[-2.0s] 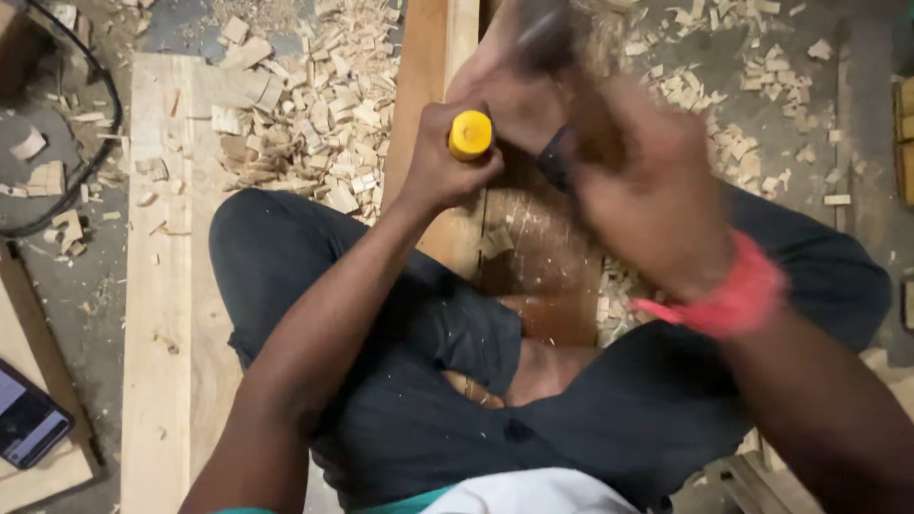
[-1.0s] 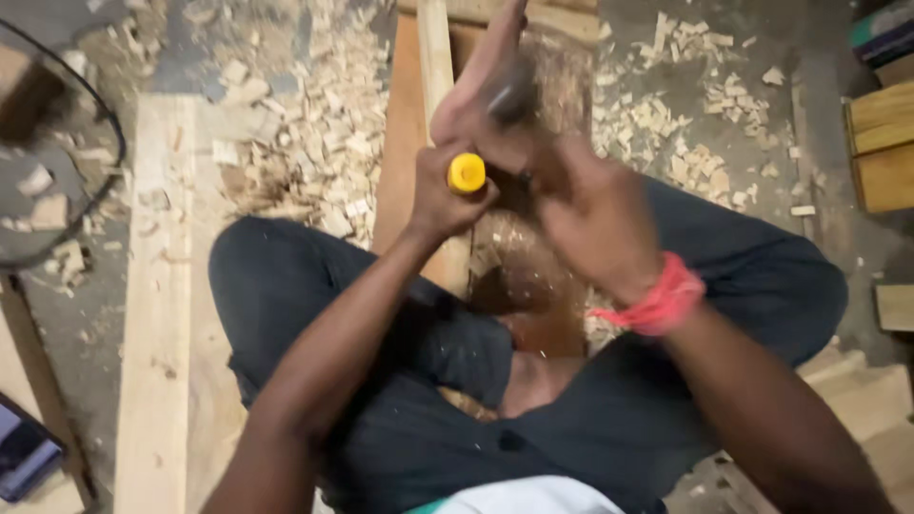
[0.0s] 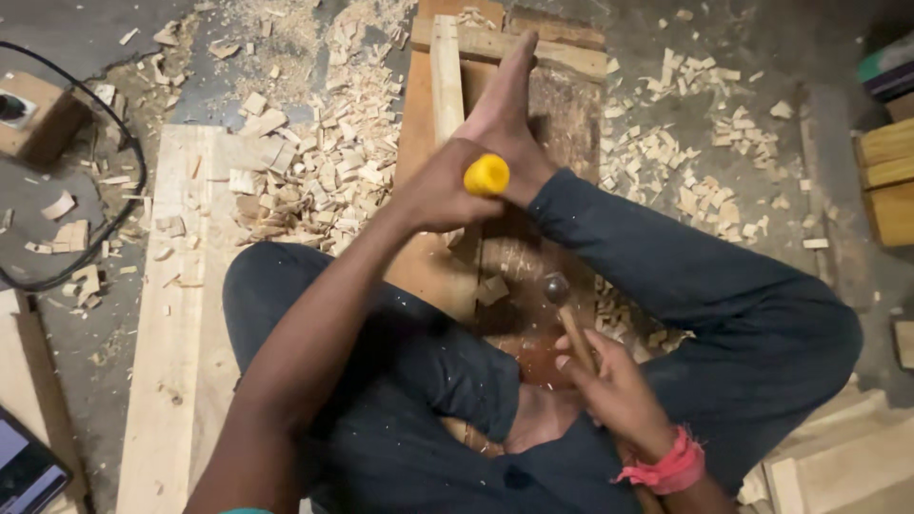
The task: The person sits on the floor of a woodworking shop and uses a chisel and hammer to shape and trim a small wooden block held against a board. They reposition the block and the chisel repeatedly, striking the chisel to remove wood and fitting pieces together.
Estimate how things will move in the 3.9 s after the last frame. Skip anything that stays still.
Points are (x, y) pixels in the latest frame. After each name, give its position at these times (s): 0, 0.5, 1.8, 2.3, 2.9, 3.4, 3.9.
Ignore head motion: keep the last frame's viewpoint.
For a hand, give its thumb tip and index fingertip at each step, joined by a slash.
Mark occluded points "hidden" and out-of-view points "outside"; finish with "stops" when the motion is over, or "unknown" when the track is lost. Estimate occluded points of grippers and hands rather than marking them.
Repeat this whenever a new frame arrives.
yellow-handled chisel: (483, 178) (465, 152) (504, 168) (497, 172) (475, 165) (497, 180) hidden
wooden-handled hammer: (580, 347) (580, 365) (596, 367) (720, 264) (800, 224) (699, 247) (547, 248)
left hand: (484, 204)/(485, 183) (510, 178)/(488, 140) (531, 192)/(530, 181) (521, 197)/(517, 181) (501, 194)/(506, 180) (519, 206)/(518, 196) (503, 219)/(505, 200)
right hand: (561, 362)/(561, 350) (556, 368)/(551, 359) (570, 365)/(564, 351) (673, 217)/(685, 189) (719, 225)/(727, 216) (654, 259)/(663, 249) (555, 272)/(561, 238)

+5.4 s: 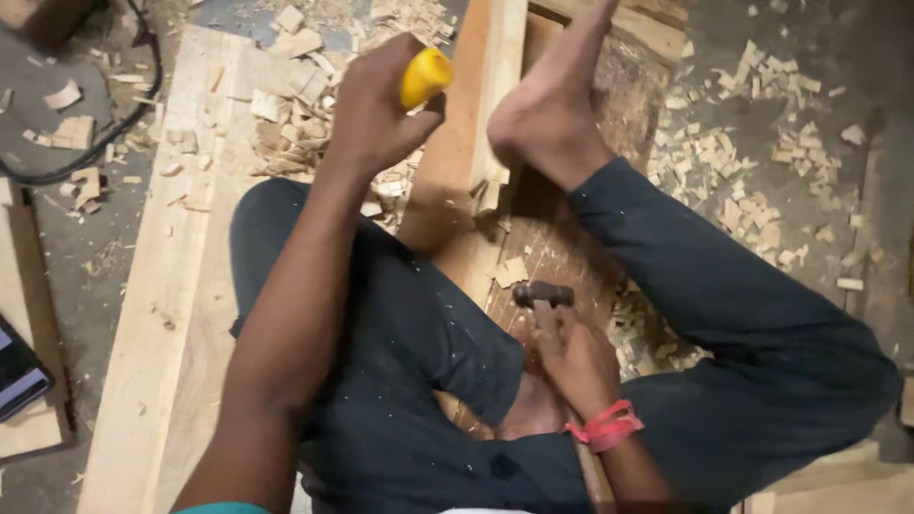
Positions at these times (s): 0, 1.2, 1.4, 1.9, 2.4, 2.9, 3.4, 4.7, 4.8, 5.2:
yellow-handled chisel: (417, 83) (418, 84) (425, 88) (400, 88) (434, 119) (508, 186) (468, 142) hidden hidden hidden
wooden-handled hammer: (564, 374) (543, 408) stops
small pale wooden block: (500, 93) (493, 98) (501, 80) (511, 72) (622, 75) stops
left hand: (439, 99)/(423, 67) (441, 95)/(423, 64) (447, 100)/(431, 70) (429, 97)/(420, 83) (484, 137)/(466, 121) (537, 215)/(546, 176) (506, 150)/(500, 101) unknown
right hand: (543, 331)/(556, 310) (472, 198)/(485, 209) (470, 182)/(480, 197) (454, 183)/(471, 196) (504, 246)/(512, 225) (562, 169)/(573, 123) (478, 170)/(493, 100) (394, 157)/(407, 7) (390, 165)/(405, 30) (389, 203)/outside

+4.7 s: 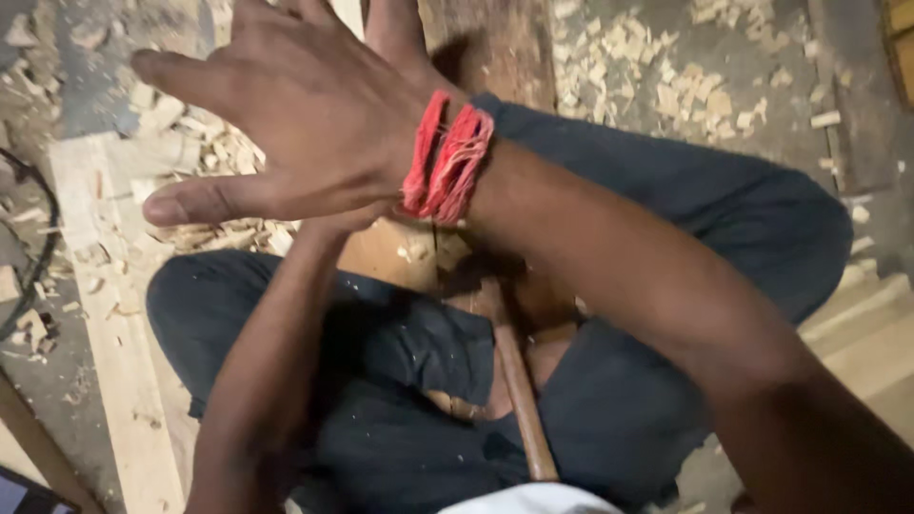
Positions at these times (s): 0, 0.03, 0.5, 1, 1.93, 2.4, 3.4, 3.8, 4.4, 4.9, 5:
yellow-handled chisel: hidden hidden hidden hidden hidden hidden hidden hidden hidden (288, 171) (330, 172)
right hand: (176, 215)/(140, 52) (191, 220)/(169, 71) (188, 263)/(50, 57) (148, 279)/outside (194, 244)/(39, 35) (222, 244)/(165, 92) (199, 257)/(125, 105) (191, 239)/(89, 58) (227, 238)/(186, 109) (353, 200)/(320, 50) (319, 221)/(289, 67)

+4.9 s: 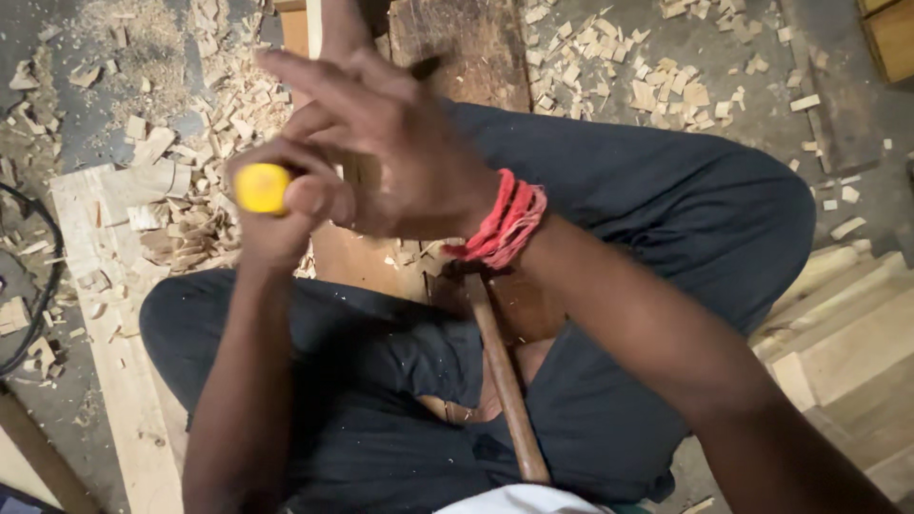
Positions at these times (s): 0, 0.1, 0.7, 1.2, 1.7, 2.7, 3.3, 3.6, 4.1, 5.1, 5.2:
yellow-handled chisel: (266, 188) (309, 187) hidden hidden hidden hidden hidden (296, 166) (311, 197) (139, 225) (160, 203)
small pale wooden block: (314, 43) (314, 43) (314, 43) (314, 43) (314, 43) (314, 43) (314, 43) (314, 43) (314, 43) (327, 104) (330, 99)
left hand: (327, 187)/(324, 176) (348, 174)/(347, 166) (330, 171)/(330, 159) (324, 162)/(323, 150) (326, 161)/(323, 149) (325, 181)/(319, 169) (335, 170)/(328, 157) (316, 158)/(303, 150) (342, 188)/(332, 168) (173, 190)/(154, 188) (183, 175)/(159, 175)
right hand: (316, 210)/(279, 73) (285, 232)/(251, 90) (205, 265)/(145, 131) (152, 283)/(71, 137) (159, 285)/(64, 122) (174, 322)/(55, 177) (196, 282)/(108, 136) (238, 196)/(208, 68) (266, 237)/(221, 111) (368, 161)/(322, 141) (362, 175)/(317, 158)

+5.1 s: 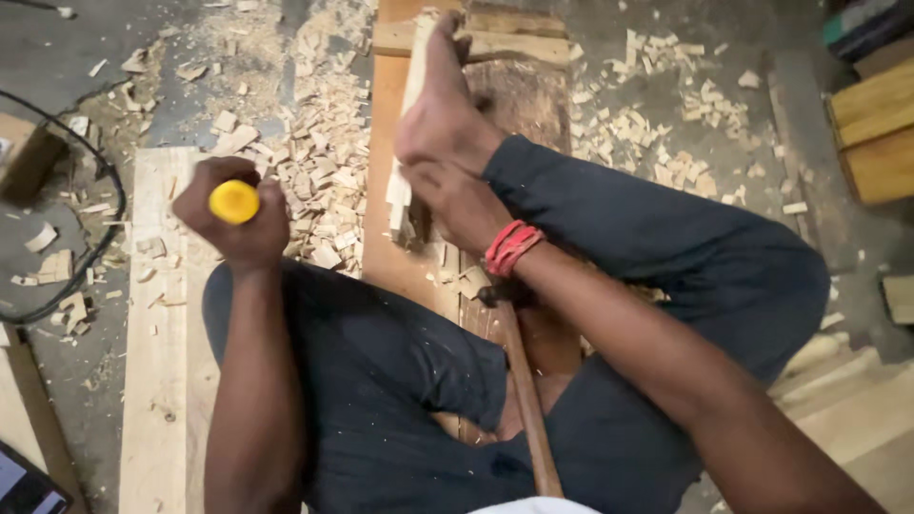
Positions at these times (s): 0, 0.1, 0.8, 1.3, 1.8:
yellow-handled chisel: (234, 203) (253, 189) (295, 161) (352, 155) (350, 125)
wooden-handled hammer: (524, 388) (524, 388) (524, 388) (514, 358) (531, 359)
small pale wooden block: (408, 136) (411, 133) (462, 173) (461, 191) (461, 191)
left hand: (271, 180)/(257, 174) (279, 169)/(261, 165) (322, 146)/(300, 141) (376, 150)/(375, 142) (373, 137)/(360, 99)
right hand: (430, 189)/(397, 165) (422, 201)/(388, 179) (425, 245)/(424, 165) (469, 272)/(481, 247) (516, 347)/(515, 318)

